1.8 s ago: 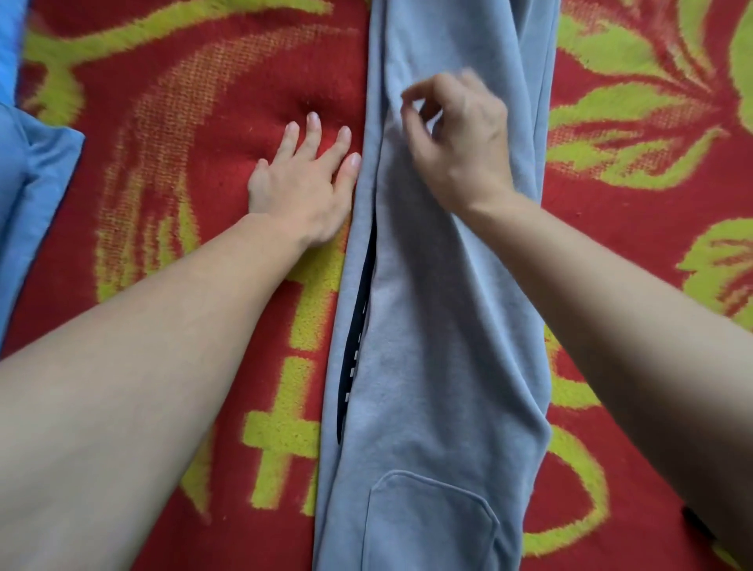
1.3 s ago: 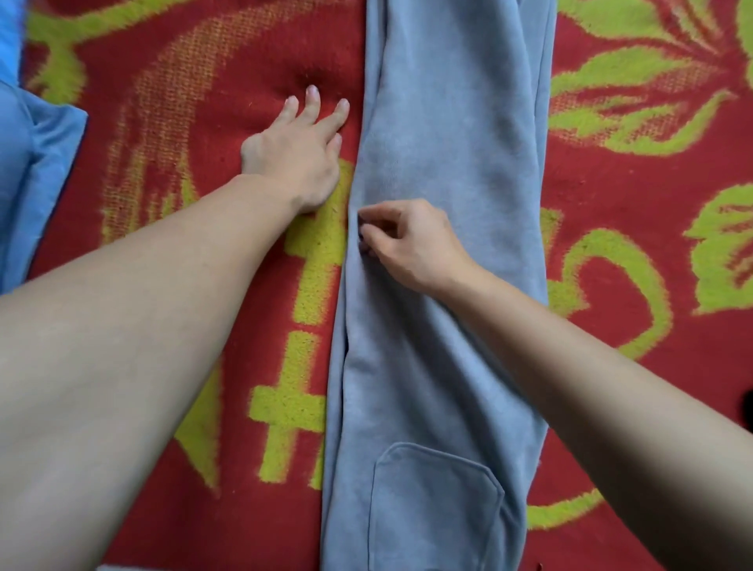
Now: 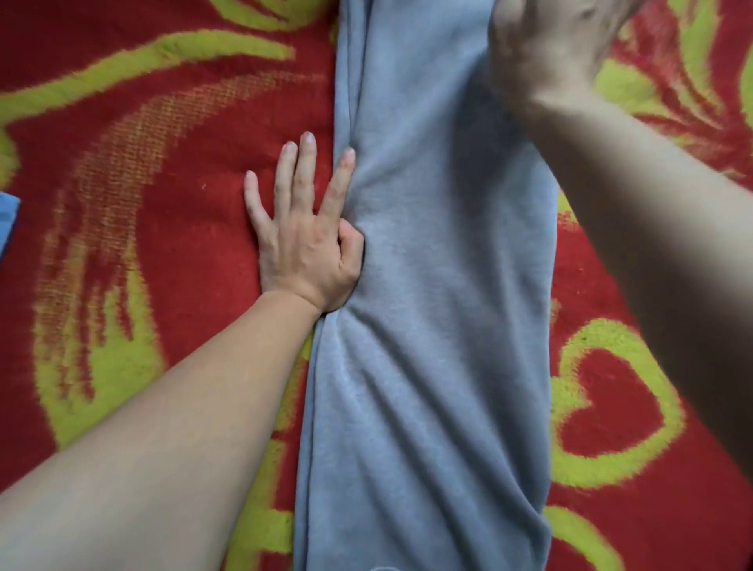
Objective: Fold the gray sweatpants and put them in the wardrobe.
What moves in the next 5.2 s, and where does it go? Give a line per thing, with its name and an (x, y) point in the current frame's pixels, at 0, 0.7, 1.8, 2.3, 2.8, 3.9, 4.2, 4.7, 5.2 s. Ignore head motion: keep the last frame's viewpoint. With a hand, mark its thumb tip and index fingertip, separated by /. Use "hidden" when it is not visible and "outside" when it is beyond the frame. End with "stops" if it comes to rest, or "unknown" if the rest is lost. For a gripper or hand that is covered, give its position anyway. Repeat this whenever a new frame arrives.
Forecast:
gray sweatpants: (441, 324) (442, 322) (436, 332) (438, 475) outside outside outside outside outside
left hand: (343, 223)/(344, 148) (344, 222)/(334, 148) (344, 213)/(327, 146) outside outside outside outside outside outside
right hand: outside (456, 65)/(493, 6) (527, 238)/(539, 239) outside outside outside outside outside outside

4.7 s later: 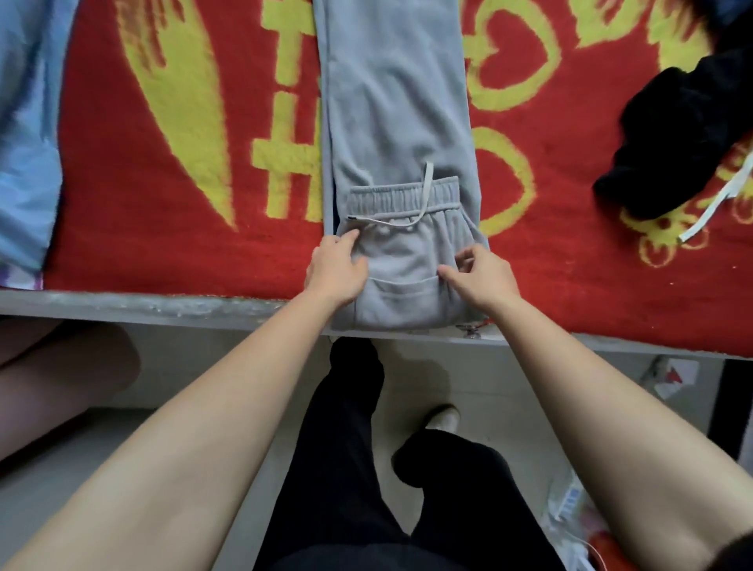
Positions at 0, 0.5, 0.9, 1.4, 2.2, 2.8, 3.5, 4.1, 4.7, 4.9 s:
gray sweatpants: (398, 153) (399, 166) (404, 165) (435, 169) (405, 124) (404, 129) (415, 209) (443, 207) (406, 126) (398, 133)
left hand: (360, 255)/(352, 229) (392, 317)/(378, 273) (362, 332)/(373, 292) (414, 345)/(412, 311) (406, 244)/(374, 175) (368, 238)/(372, 192) (378, 299)/(377, 265) (408, 285)/(395, 260) (377, 168)/(365, 126) (375, 172)/(361, 139)
right hand: (439, 266)/(456, 261) (423, 306)/(439, 250) (458, 297)/(436, 268) (505, 320)/(496, 304) (453, 238)/(450, 165) (469, 236)/(455, 194) (474, 301)/(460, 247) (513, 252)/(515, 235) (452, 183)/(437, 111) (425, 197)/(418, 134)

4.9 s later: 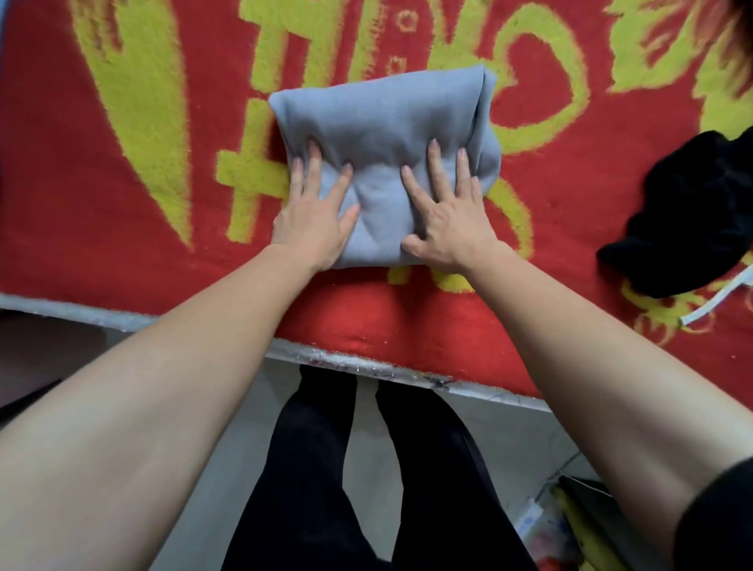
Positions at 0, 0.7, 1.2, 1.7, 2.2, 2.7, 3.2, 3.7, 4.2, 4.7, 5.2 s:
gray sweatpants: (386, 167) (392, 165) (389, 191) (322, 222) hidden hidden hidden hidden hidden hidden hidden
left hand: (353, 208)/(344, 167) (320, 151)/(313, 184) (350, 196)/(355, 200) outside/(137, 182) unknown
right hand: (407, 244)/(409, 170) (465, 156)/(469, 187) (425, 183)/(420, 190) (595, 60)/(410, 176) unknown

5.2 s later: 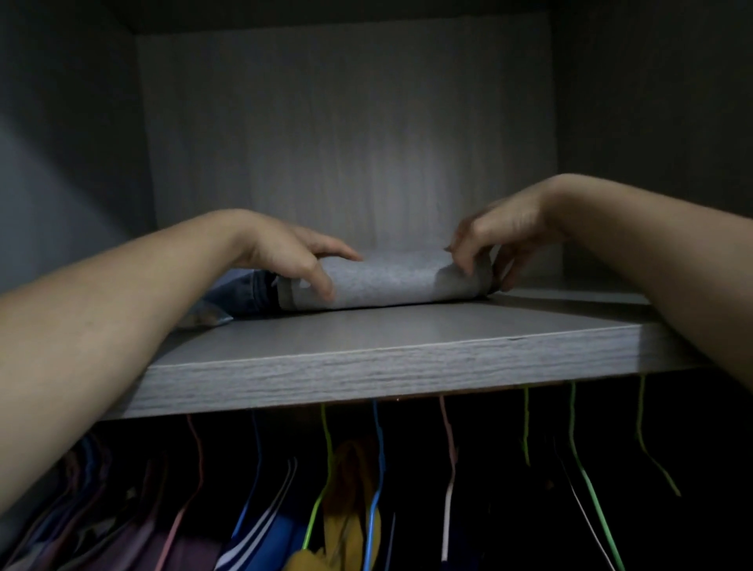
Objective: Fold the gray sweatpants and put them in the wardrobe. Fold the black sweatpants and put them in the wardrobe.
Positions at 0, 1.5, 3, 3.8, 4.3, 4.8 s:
gray sweatpants: (386, 280) (296, 334) hidden hidden hidden hidden
left hand: (339, 302)/(360, 265) (745, 185)/outside unknown

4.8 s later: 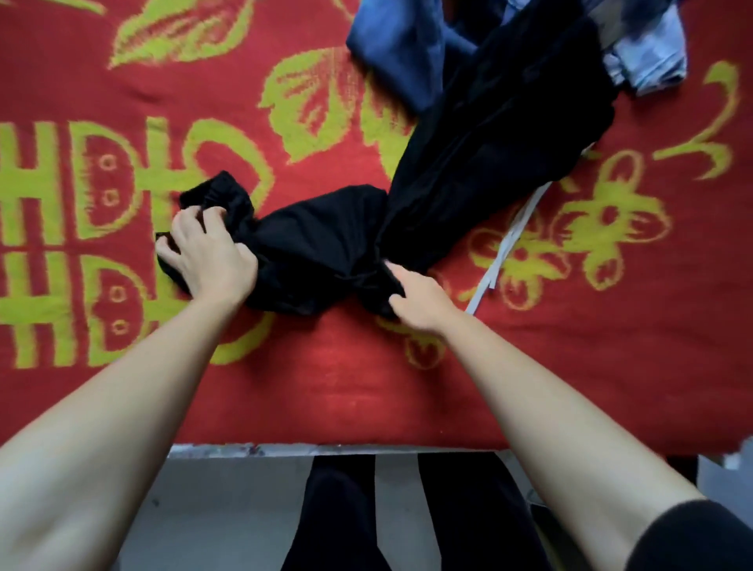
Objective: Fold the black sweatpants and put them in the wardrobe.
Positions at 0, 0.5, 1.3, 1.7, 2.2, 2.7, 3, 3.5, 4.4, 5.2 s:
black sweatpants: (429, 188) (416, 217) (437, 225) (426, 240) (417, 235) (403, 262) (403, 285) (255, 318) outside hidden
left hand: (227, 249)/(217, 218) (362, 258)/(353, 232) (356, 263)/(345, 240) (429, 234)/(437, 224) (535, 336)/(498, 290) (429, 355)/(430, 341) (360, 363)/(362, 317) unknown
right hand: (394, 299)/(383, 267) (525, 152)/(527, 71) (565, 195)/(622, 175) (480, 323)/(493, 331) (587, 183)/(556, 139) (566, 301)/(574, 278) (590, 271)/(599, 243) unknown

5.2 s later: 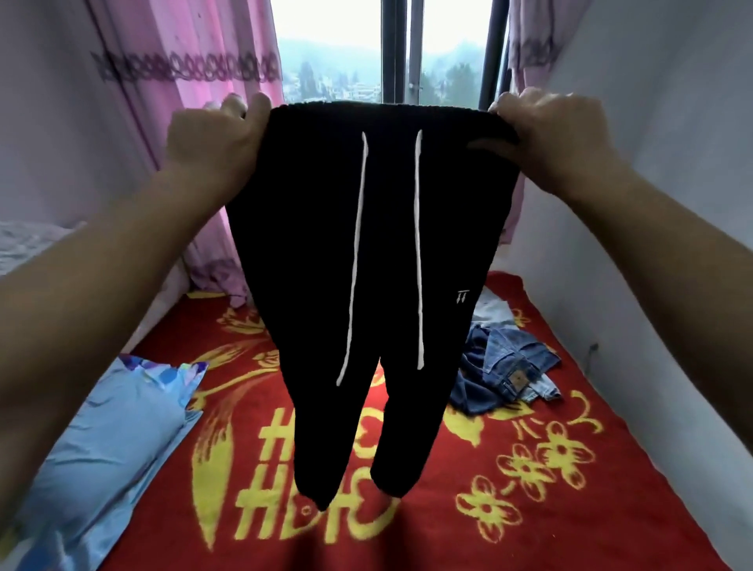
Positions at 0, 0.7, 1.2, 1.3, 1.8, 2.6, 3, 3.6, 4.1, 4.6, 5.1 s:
black sweatpants: (371, 283) (339, 236) (348, 251) (354, 297) (370, 429) (378, 499) (378, 499) (382, 499) (381, 489) (380, 487) (389, 489)
left hand: (244, 119)/(244, 102) (254, 116)/(264, 100) (276, 216)/(282, 199) (286, 282)/(292, 274) (302, 496)/(316, 488) outside outside outside/(368, 559) (356, 517)/(340, 494) (433, 555)/(419, 559) outside
right hand: (472, 141)/(511, 116) (420, 114)/(420, 100) (432, 212)/(429, 196) (430, 275)/(426, 260) (448, 466)/(441, 462) outside outside (468, 546)/(467, 522) (413, 509)/(427, 481) (451, 475)/(465, 477) (461, 493)/(462, 490)

